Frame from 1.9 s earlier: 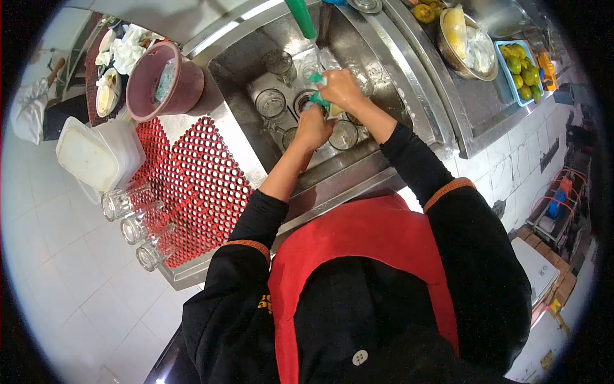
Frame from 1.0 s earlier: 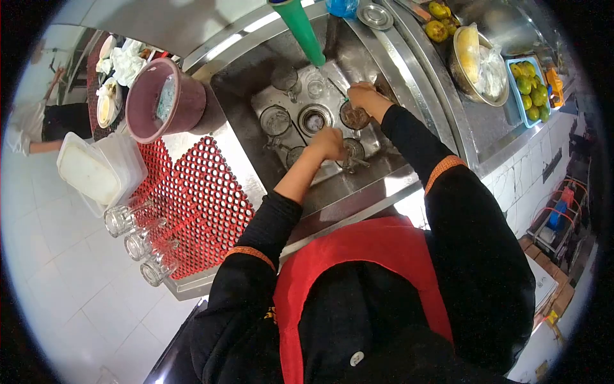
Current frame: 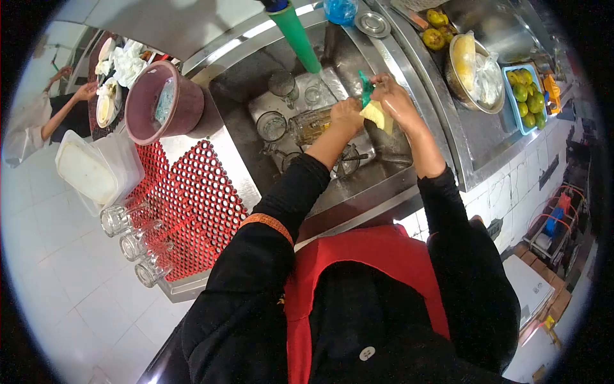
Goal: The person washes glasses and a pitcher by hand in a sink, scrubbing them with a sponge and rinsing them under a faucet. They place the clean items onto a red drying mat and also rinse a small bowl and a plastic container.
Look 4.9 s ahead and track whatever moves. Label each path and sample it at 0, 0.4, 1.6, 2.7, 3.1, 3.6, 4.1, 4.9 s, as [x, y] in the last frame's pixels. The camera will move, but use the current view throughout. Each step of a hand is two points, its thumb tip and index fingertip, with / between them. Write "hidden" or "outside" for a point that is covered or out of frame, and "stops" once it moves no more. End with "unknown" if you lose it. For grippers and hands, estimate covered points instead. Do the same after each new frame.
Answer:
yellow sponge with green scouring net: [372, 106] [318, 128] [356, 92] [157, 97] [163, 104] stops
large glass mug: [315, 126] [323, 143] [357, 147] [290, 169] [309, 125] [334, 113] [318, 117] [319, 120]
left hand: [359, 112]/[355, 109] [333, 105]/[335, 105] [323, 108]/[331, 100] [265, 148]/[268, 134] [291, 112]/[293, 104] [350, 68]/[341, 61] [284, 83]/[292, 81] [272, 88]/[278, 86]
right hand: [371, 92]/[372, 84] [340, 129]/[335, 126] [358, 79]/[343, 87] [143, 90]/[143, 82] [315, 59]/[312, 59] [286, 46]/outside outside outside

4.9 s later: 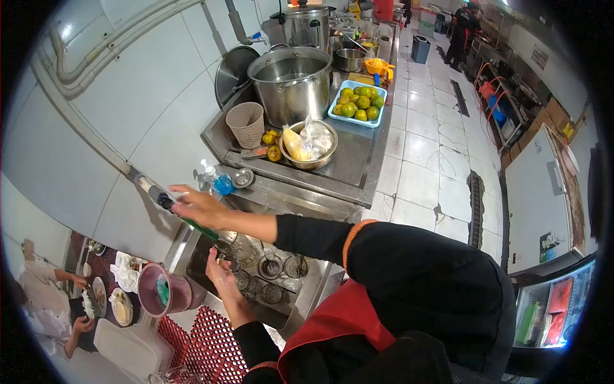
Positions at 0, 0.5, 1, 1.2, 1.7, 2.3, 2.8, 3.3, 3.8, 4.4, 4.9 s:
large glass mug: [240, 250] [249, 249] [250, 249] [252, 249] [252, 246] [240, 241] [240, 244] [235, 281] [220, 255] [228, 239] [229, 239]
left hand: [211, 250]/[215, 248] [234, 241]/[238, 239] [235, 239]/[231, 236] [238, 233]/[236, 233] [244, 236]/[244, 234] [225, 241]/[223, 235] [230, 246]/[230, 242] [251, 247]/[250, 246] [225, 262]/[209, 267] [221, 232]/[216, 234] [227, 237]/[223, 236]
right hand: [175, 212]/[171, 191] [210, 237]/[210, 240] [214, 239]/[212, 245] [213, 237]/[210, 244] [233, 225]/[218, 235] [238, 224]/[232, 222] [249, 242]/[244, 241] [248, 249]/[243, 248] [217, 242]/[214, 240] [232, 251]/[229, 247] [219, 237]/[222, 242]

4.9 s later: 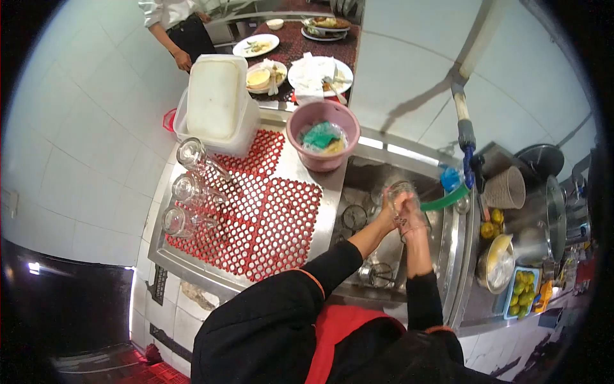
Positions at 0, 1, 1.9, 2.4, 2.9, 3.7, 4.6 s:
large glass mug: [404, 204] [399, 210] [392, 210] [390, 209] [396, 212] stops
left hand: [403, 199]/[401, 192] [388, 189]/[413, 199] [385, 188]/[403, 195] [388, 190]/[398, 195] [389, 190]/[397, 192] [389, 189]/[395, 195] [388, 191]/[394, 198]
right hand: [409, 198]/[402, 200] [404, 197]/[402, 189] [401, 206]/[402, 198] [406, 212]/[406, 197] [417, 215]/[421, 215] [412, 215]/[415, 208] [408, 216]/[408, 214]

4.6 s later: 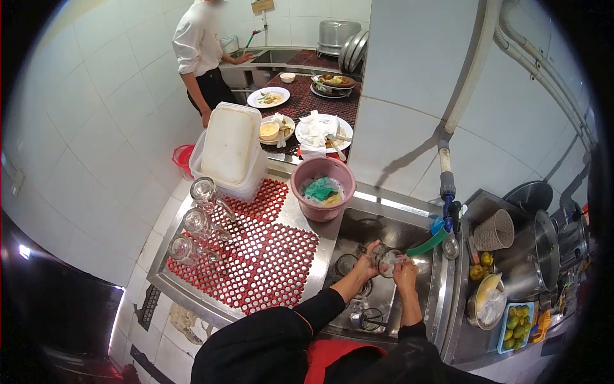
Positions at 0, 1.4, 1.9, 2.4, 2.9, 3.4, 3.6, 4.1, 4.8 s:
large glass mug: [386, 260] [390, 259] [386, 252] [396, 263] [391, 262] [354, 252] [298, 237] [251, 210] [246, 210]
small clear glass: hidden hidden hidden hidden hidden [388, 259] [390, 265] [366, 281] [395, 256]
left hand: [379, 240]/[384, 246] [386, 239]/[392, 244] [390, 239]/[394, 241] [394, 242]/[408, 250] [383, 247]/[391, 257] [353, 252]/[352, 232] [301, 240]/[302, 219] [257, 214]/[255, 194] [357, 245]/[356, 232]
right hand: [397, 262]/[398, 261] [406, 269]/[409, 264] [402, 256]/[398, 254] [405, 261]/[405, 252] [419, 248]/[409, 250] [381, 262]/[375, 263] [376, 270]/[385, 258] [373, 273]/[371, 274] [396, 258]/[404, 249]

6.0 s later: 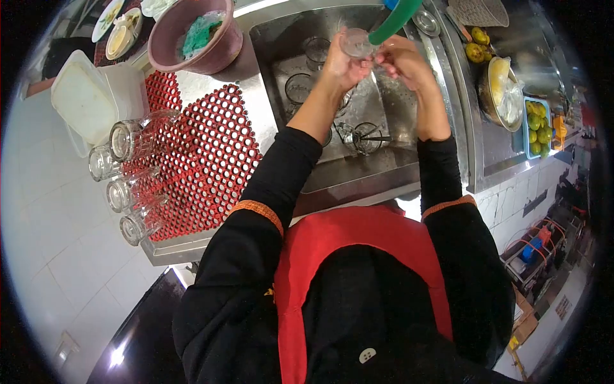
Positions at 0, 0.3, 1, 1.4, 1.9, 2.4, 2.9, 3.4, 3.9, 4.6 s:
large glass mug: [300, 89] [300, 89] [303, 91] [327, 92] [345, 71] [337, 43] [336, 46] [339, 43] [337, 75] [336, 73]
small clear glass: [356, 44] [364, 46] [164, 163] [157, 167] stops
left hand: [346, 28]/[370, 40] [377, 49]/[363, 33] [171, 153]/[150, 160] [164, 160]/[137, 171] [329, 65]/[347, 78] [331, 23]/[337, 22] [336, 24]/[335, 24] [312, 35]/[344, 29] [302, 45]/[325, 39] [312, 50]/[334, 51]
right hand: [381, 50]/[376, 49] [346, 74]/[346, 70] [318, 88]/[321, 82] [362, 73]/[359, 75] [352, 73]/[361, 71] [375, 86]/[364, 74] [365, 57]/[367, 54] [334, 74]/[318, 53] outside [348, 33]/[346, 26]

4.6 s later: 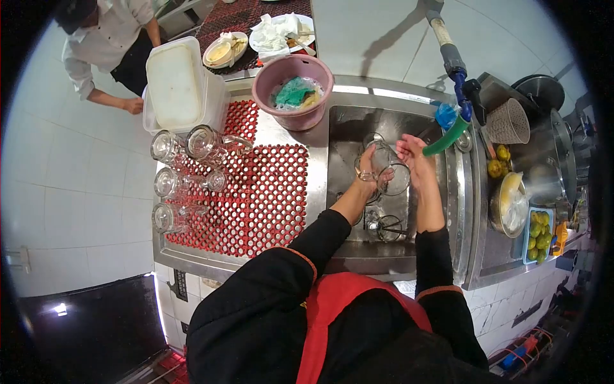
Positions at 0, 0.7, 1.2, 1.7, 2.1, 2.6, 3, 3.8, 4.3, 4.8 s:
large glass mug: [385, 168] [401, 172] [405, 166] [408, 167] [409, 166] [393, 162] [334, 186] [206, 207] [208, 215] [208, 215]
small glass mug: [351, 214] [351, 214] [351, 214] [351, 214] [351, 214] [351, 214] [349, 212] [400, 170] [382, 173] [404, 171]
left hand: [373, 143]/[388, 149] [401, 146]/[417, 154] [394, 143]/[416, 143] [397, 152]/[411, 163] [397, 146]/[409, 159] [391, 154]/[374, 129] [348, 189]/[331, 153] [215, 209]/[189, 192] [347, 215]/[335, 173] [383, 164]/[382, 182]
right hand: [405, 139]/[404, 133] [413, 145]/[412, 134] [427, 160]/[426, 144] [434, 160]/[428, 157] [439, 161]/[435, 159] [417, 160]/[402, 155] [337, 217]/[336, 188] [405, 169]/[413, 144] [412, 164]/[396, 151] [408, 179]/[415, 150]

